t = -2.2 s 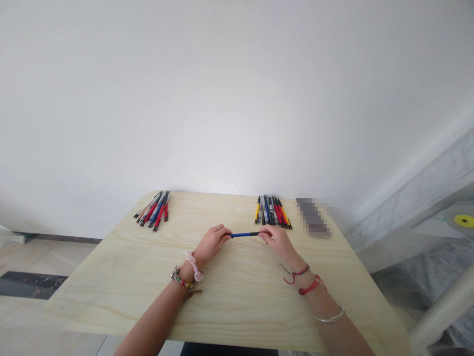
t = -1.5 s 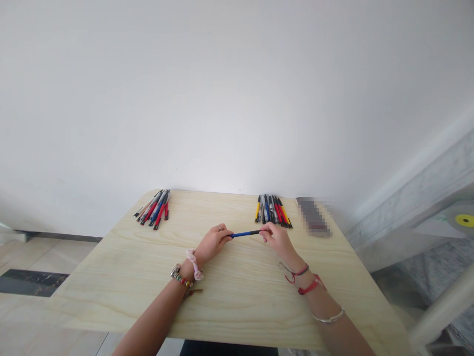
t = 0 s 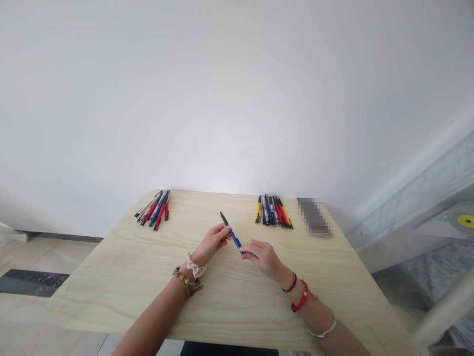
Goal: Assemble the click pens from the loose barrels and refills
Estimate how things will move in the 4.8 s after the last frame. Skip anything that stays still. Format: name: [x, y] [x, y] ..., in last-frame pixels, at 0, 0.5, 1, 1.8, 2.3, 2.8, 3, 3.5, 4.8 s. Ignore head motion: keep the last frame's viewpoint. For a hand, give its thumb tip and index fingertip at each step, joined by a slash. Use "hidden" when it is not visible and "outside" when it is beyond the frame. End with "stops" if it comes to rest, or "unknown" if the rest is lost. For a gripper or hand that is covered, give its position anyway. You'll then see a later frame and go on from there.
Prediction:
blue click pen with black grip: [232, 233] [228, 232] [227, 230] [235, 231] [255, 208] [260, 209] stops
left hand: [232, 226]/[231, 231] [230, 225]/[229, 231] [230, 224]/[228, 231] [231, 225]/[232, 227] [221, 218]/[220, 213] [217, 218]/[218, 212] [200, 214]/[201, 210] [194, 216]/[197, 211] [171, 215]/[166, 219]
right hand: [241, 254]/[238, 252] [243, 251]/[236, 246] [243, 251]/[236, 246] [250, 243]/[247, 241] [259, 219]/[255, 219] [260, 218]/[257, 220] [262, 218]/[259, 219] [253, 215]/[252, 218] [247, 251]/[245, 256]

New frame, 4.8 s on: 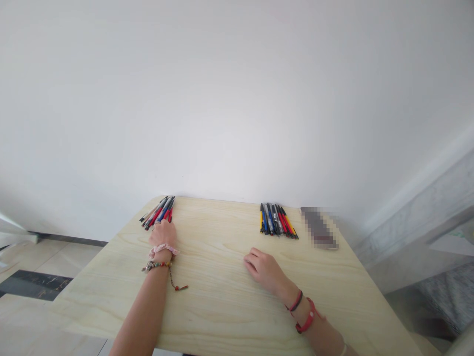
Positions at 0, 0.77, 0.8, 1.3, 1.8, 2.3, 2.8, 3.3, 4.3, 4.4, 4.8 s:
red click pen barrel: [170, 215] [196, 217] [198, 216] [238, 245] [240, 245] [244, 245] [250, 248] [248, 249] [239, 249] stops
black pen grip and tip section: hidden [200, 196] [202, 197] [260, 236] [261, 242] [266, 240] [272, 242] [267, 242] [251, 248] [252, 249] [252, 252]
left hand: [174, 221]/[169, 225] [196, 224]/[196, 227] [198, 225]/[197, 228] [225, 251]/[225, 254] [233, 246]/[231, 254] [238, 245]/[233, 257] [244, 246]/[239, 259] [246, 251]/[248, 250] [241, 249]/[240, 253] stops
right hand: [248, 261]/[246, 266] [249, 260]/[247, 264] [249, 259]/[246, 264] [262, 235]/[262, 244] [266, 233]/[269, 248] [272, 233]/[276, 248] [277, 231]/[283, 248] [271, 232]/[275, 250] [256, 244]/[256, 252] [254, 250]/[253, 248] [255, 246]/[256, 243]

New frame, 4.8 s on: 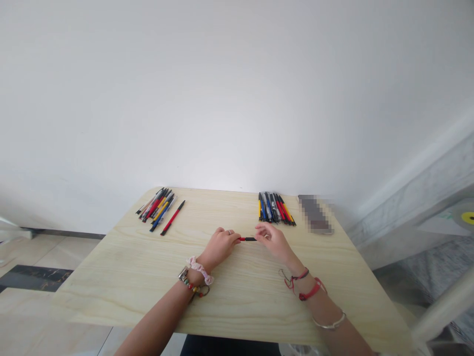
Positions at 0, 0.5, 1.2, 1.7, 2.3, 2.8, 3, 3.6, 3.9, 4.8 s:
red click pen barrel: [241, 239] [242, 239] [240, 237] hidden hidden hidden hidden hidden hidden [203, 236]
black pen grip and tip section: [251, 239] [251, 239] [252, 237] [263, 226] [263, 228] [261, 232] [262, 233] [262, 233] [259, 232] [257, 230]
thin dark pen refill: hidden hidden hidden [250, 227] [245, 229] [238, 227] [239, 227] [242, 229] [240, 228] [242, 234]
left hand: [240, 239]/[239, 241] [240, 238]/[239, 241] [239, 237]/[239, 240] [226, 233]/[238, 227] [231, 229]/[232, 231] [224, 226]/[224, 229] [226, 226]/[227, 229] [227, 227]/[228, 229] [225, 227]/[226, 229] [228, 231]/[230, 228]
right hand: [255, 234]/[255, 231] [255, 234]/[254, 239] [254, 236]/[255, 236] [263, 225]/[264, 225] [263, 225]/[263, 225] [261, 233]/[259, 233] [258, 233]/[257, 228] [259, 228]/[257, 230] [261, 228]/[259, 229] [255, 241]/[255, 239]

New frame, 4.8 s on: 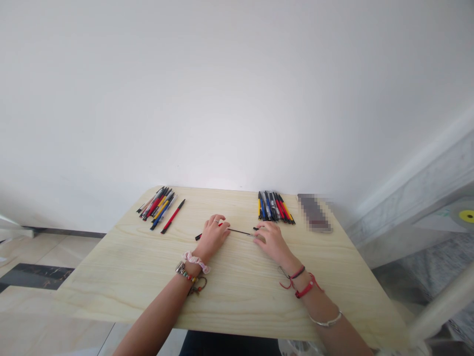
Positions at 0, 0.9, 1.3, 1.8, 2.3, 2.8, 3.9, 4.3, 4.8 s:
left hand: [228, 230]/[230, 226] [236, 229]/[237, 231] [233, 228]/[235, 230] [231, 228]/[237, 228] [230, 227]/[235, 227] [231, 226]/[234, 228] [233, 228]/[235, 229] [233, 230]/[236, 230] [238, 232]/[240, 234]
right hand: [255, 239]/[255, 237] [261, 228]/[260, 232] [262, 225]/[261, 231] [261, 227]/[260, 231] [260, 229]/[259, 233] [258, 233]/[259, 235] [258, 229]/[259, 233] [257, 229]/[256, 233] [252, 234]/[252, 236]

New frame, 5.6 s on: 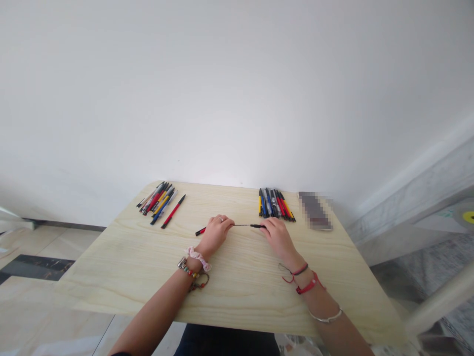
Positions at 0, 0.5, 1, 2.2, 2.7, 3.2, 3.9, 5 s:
red click pen barrel: [201, 230] [201, 230] hidden [230, 227] [236, 230] [236, 229] [236, 230] [239, 233]
black pen grip and tip section: [258, 226] [247, 233] [255, 227] [250, 230] [248, 231] [251, 230] [250, 231] [251, 234]
left hand: [232, 224]/[235, 225] [240, 231]/[243, 228] [223, 221]/[220, 209] [229, 227]/[228, 227] [234, 230]/[236, 229] stops
right hand: [261, 227]/[259, 226] [250, 234]/[249, 235] [257, 228]/[255, 229] [253, 231]/[252, 231] [252, 232]/[248, 231] [255, 229]/[254, 232] [256, 229]/[255, 233] [255, 227]/[261, 244]

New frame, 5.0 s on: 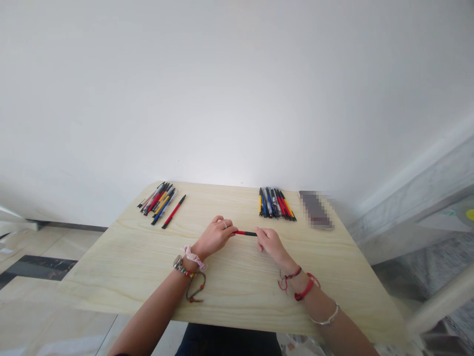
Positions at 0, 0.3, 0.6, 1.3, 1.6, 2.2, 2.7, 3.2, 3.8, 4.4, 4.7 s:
red click pen barrel: [239, 232] [238, 226] [237, 232] [230, 219] [244, 222] [242, 227] [249, 217] [261, 207] stops
black pen grip and tip section: [251, 233] [251, 227] [253, 229] [227, 194] [238, 197] [234, 205] [247, 197] [261, 192] stops
red click pen with black grip: [174, 212] [174, 212] [174, 212] [174, 212] [174, 212] [174, 212] [174, 212] [174, 212] [174, 212] [178, 208] [221, 209]
left hand: [236, 231]/[238, 231] [235, 227]/[236, 226] [238, 232]/[239, 231] [231, 211]/[234, 212] [244, 214]/[243, 217] [244, 219]/[240, 225] [250, 211]/[248, 207] [261, 201]/[259, 200] [254, 197]/[253, 202] [189, 203]/[186, 201] [222, 210]/[224, 207]
right hand: [255, 226]/[261, 243] [254, 227]/[255, 231] [258, 227]/[258, 232] [246, 242]/[247, 227] [247, 243]/[243, 237] [247, 243]/[242, 242] [244, 247]/[240, 244] [244, 246]/[243, 247] [245, 245]/[243, 247] [245, 245]/[241, 247] [253, 227]/[254, 236]

